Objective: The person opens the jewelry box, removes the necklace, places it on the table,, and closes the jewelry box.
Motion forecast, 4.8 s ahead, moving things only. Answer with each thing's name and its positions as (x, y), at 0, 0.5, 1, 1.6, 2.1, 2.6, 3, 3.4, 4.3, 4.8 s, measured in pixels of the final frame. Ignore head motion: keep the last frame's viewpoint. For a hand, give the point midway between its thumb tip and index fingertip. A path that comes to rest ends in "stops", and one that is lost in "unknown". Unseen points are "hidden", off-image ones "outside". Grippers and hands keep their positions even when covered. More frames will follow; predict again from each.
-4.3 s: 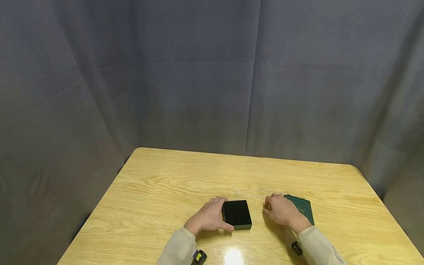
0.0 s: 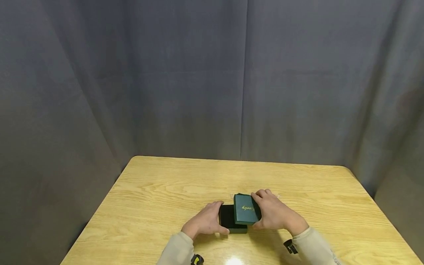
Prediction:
green jewelry box lid with gold lettering: (246, 209) (237, 213) (233, 214) (232, 216) stops
right hand: (250, 204) (241, 207) (237, 208) (236, 210) (236, 211) (235, 212) (235, 213) stops

